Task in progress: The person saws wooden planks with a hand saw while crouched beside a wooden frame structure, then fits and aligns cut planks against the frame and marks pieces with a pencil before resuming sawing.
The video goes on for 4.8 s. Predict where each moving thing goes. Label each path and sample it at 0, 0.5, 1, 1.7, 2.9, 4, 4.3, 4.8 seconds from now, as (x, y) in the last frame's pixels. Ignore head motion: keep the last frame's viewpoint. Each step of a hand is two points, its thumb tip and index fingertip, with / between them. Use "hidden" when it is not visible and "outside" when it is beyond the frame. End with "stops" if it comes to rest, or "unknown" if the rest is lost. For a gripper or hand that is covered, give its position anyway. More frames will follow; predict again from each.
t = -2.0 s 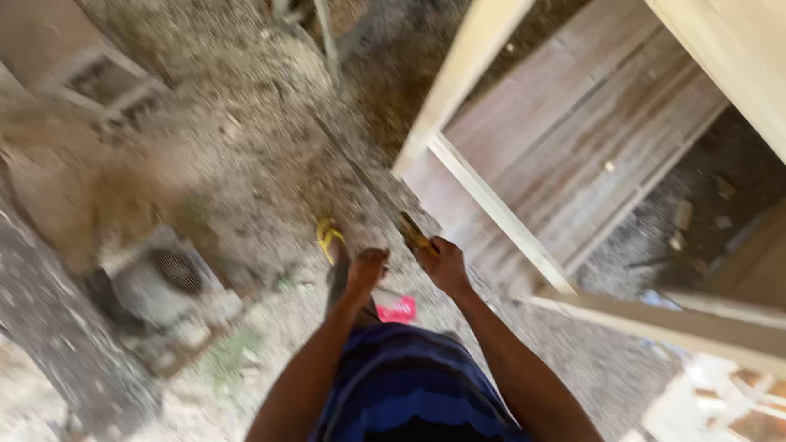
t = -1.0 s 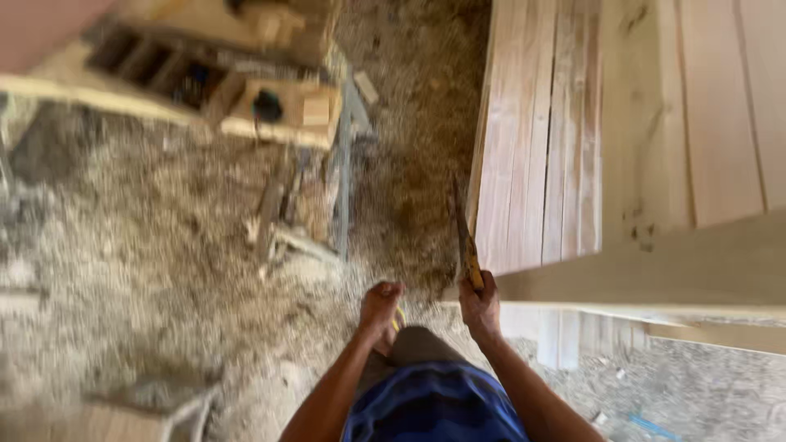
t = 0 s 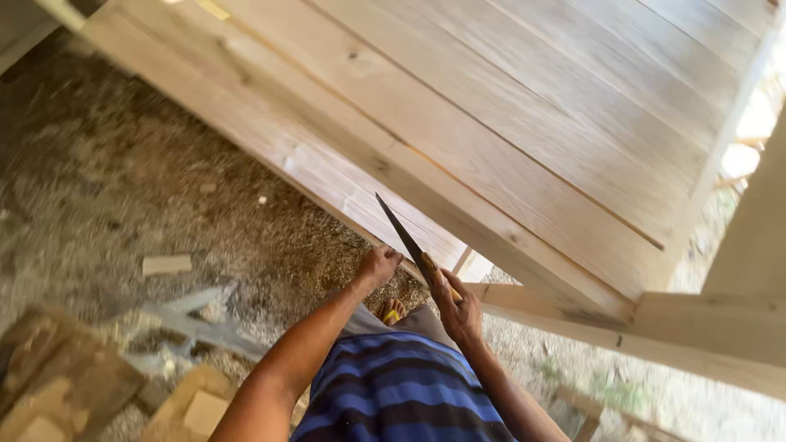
hand saw with wooden handle: (416, 252) (443, 272) (419, 323) (442, 311) (450, 307) (447, 317) stops
long wooden plank: (338, 194) (338, 194) (338, 194) (338, 194) (338, 194) (374, 216) stops
left hand: (404, 251)/(398, 260) (402, 257)/(396, 251) (380, 280)/(377, 272) (420, 291)/(426, 277) (442, 303)/(456, 275) (462, 279)/(449, 281) stops
right hand: (444, 280)/(444, 269) (441, 290)/(449, 286) (390, 351)/(403, 346) (416, 330)/(433, 326) (431, 334)/(444, 328) (427, 342)/(442, 337) (426, 346)/(439, 340) (425, 349)/(438, 343)

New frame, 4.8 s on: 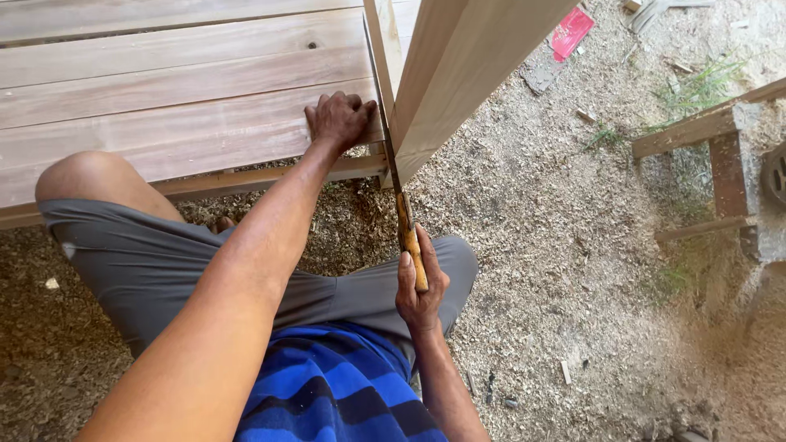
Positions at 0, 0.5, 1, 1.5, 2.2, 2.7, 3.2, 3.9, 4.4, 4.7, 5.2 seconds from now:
hand saw with wooden handle: (397, 184) (395, 190) (397, 195) (396, 206) (402, 230) (395, 203) (393, 189) (399, 195) (404, 197) (396, 157) (402, 195)
long wooden plank: (184, 150) (206, 144) (198, 147) (208, 141) (205, 142) (203, 140) (199, 143) (200, 135) (206, 138) (205, 138) (190, 138)
left hand: (380, 100)/(365, 115) (382, 105)/(361, 121) (381, 103)/(363, 116) (375, 106)/(361, 120) (377, 106)/(361, 118) (379, 104)/(363, 117) (375, 103)/(362, 122) (379, 87)/(361, 107) (384, 82)/(362, 107) (384, 81)/(362, 106) (379, 86)/(359, 110)
right hand: (409, 253)/(421, 224) (405, 256)/(419, 226) (405, 260)/(417, 231) (404, 265)/(417, 235) (409, 274)/(421, 243) (406, 266)/(418, 235) (402, 250)/(415, 220) (413, 281)/(427, 241) (428, 290)/(437, 251) (413, 246)/(425, 211) (417, 266)/(427, 229)

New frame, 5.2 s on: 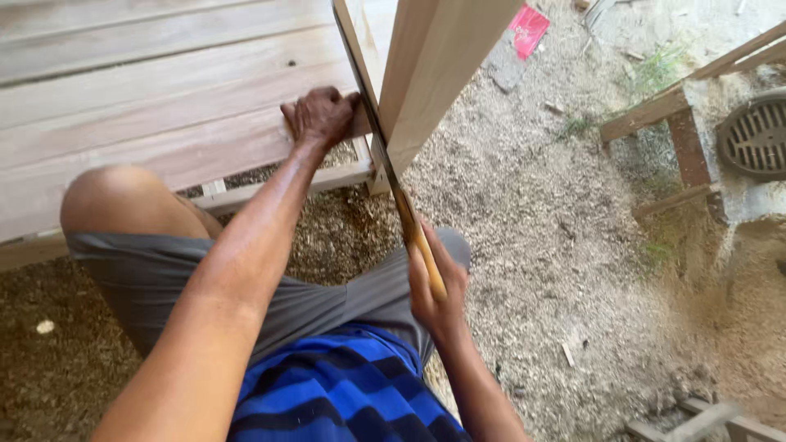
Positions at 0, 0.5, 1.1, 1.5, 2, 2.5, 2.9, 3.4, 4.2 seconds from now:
hand saw with wooden handle: (395, 187) (406, 222) (385, 153) (382, 145) (402, 208) (400, 198) (399, 200) (384, 211) (383, 131)
long wooden plank: (184, 160) (178, 155) (181, 158) (180, 160) (175, 158) (146, 157) (143, 161) (173, 154) (172, 158)
left hand: (360, 95)/(343, 119) (338, 140)/(337, 106) (330, 135)/(341, 103) (332, 134)/(341, 106) (334, 136)/(341, 112) (340, 136)/(342, 105) (341, 137)/(342, 108) (343, 134)/(344, 98) (340, 132)/(348, 102)
right hand: (417, 251)/(422, 216) (432, 278)/(434, 240) (414, 237)/(420, 209) (410, 229)/(417, 201) (427, 272)/(431, 233) (426, 254)/(428, 219) (421, 254)/(423, 219) (413, 288)/(423, 251) (415, 220)/(420, 193)

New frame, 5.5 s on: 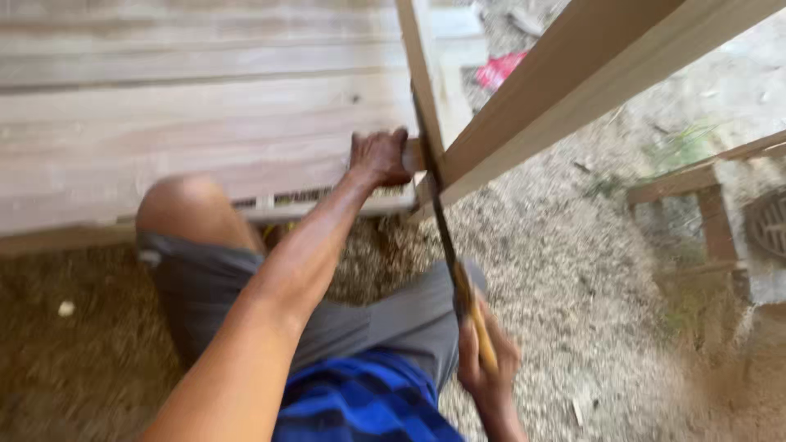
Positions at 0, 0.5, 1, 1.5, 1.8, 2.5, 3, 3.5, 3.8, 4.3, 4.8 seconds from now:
hand saw with wooden handle: (448, 246) (434, 167) (450, 240) (455, 280) (449, 262) (437, 209) (415, 232) (410, 235) (401, 226) (409, 223) (408, 220)
long wooden plank: (221, 174) (234, 180) (224, 173) (244, 182) (247, 178) (243, 168) (254, 197) (254, 196) (256, 196) (246, 200) (247, 196)
left hand: (386, 170)/(403, 150) (391, 167)/(404, 143) (395, 170)/(403, 142) (390, 171)/(402, 147) (389, 166)/(394, 150) (392, 183)/(384, 145) (403, 164)/(390, 167) (407, 199)/(394, 165) (389, 190)/(376, 164) (390, 199)/(380, 162) (389, 205)/(371, 169)
right hand: (466, 293)/(474, 260) (449, 258)/(454, 238) (466, 298)/(477, 266) (475, 341)/(482, 312) (467, 331)/(477, 302) (453, 286)/(460, 260) (436, 331)/(452, 294) (431, 336)/(448, 299) (423, 323)/(440, 286) (425, 312)/(442, 274) (432, 311)/(446, 275)

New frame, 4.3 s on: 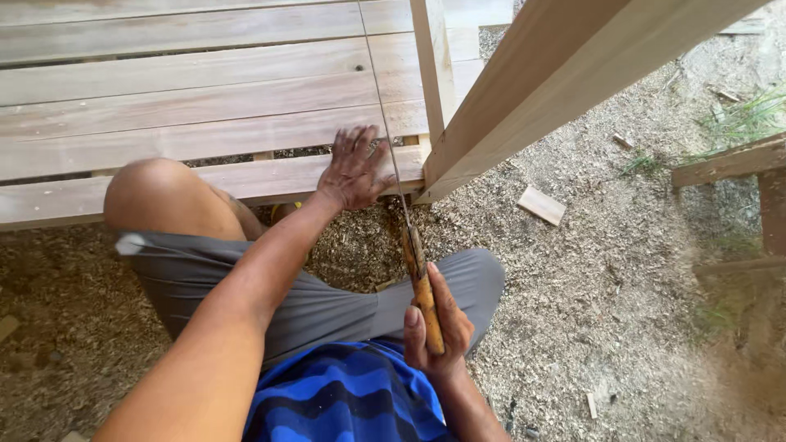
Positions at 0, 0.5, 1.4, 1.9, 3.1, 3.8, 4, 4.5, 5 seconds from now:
hand saw with wooden handle: (404, 209) (403, 205) (410, 223) (414, 212) (352, 176) (391, 149) (378, 126) (337, 86) (332, 25)
long wooden plank: (233, 180) (236, 176) (249, 177) (249, 174) (230, 175) (224, 173) (58, 187) stops
left hand: (398, 178)/(388, 138) (397, 184)/(379, 145) (400, 174)/(381, 142) (398, 172)/(374, 143) (373, 146)/(343, 111) (384, 143)/(352, 107) (371, 147)/(348, 106) (307, 108)/(288, 84) (331, 106)/(314, 93)
right hand: (416, 304)/(438, 265) (425, 305)/(443, 266) (420, 321)/(442, 284) (418, 320)/(446, 281) (382, 296)/(405, 244) (416, 258)/(438, 216) (412, 227)/(428, 189) (382, 168)/(391, 133) (350, 104)/(365, 75)

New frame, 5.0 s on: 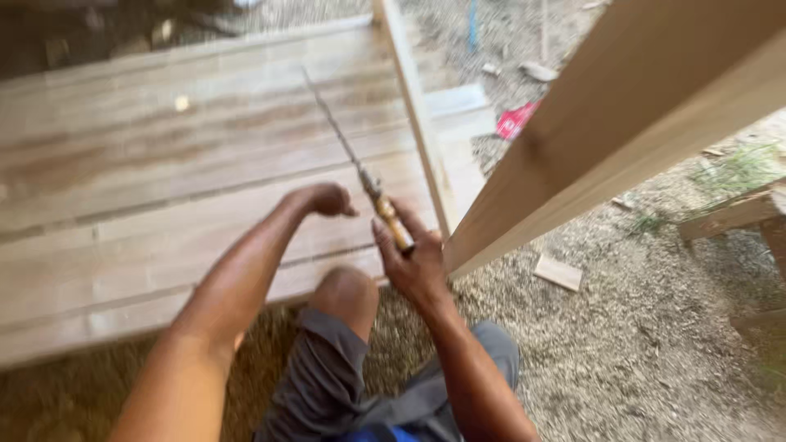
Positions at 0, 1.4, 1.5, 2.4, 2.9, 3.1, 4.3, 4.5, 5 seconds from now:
hand saw with wooden handle: (362, 172) outside outside outside outside outside outside outside outside
left hand: (359, 216)/(344, 206) (627, 351)/(573, 338) (642, 313)/(602, 308) (570, 81)/(534, 114) outside/(544, 17) outside outside outside (425, 14)/(426, 14)
right hand: (381, 227)/(390, 202) outside outside outside outside outside outside outside outside

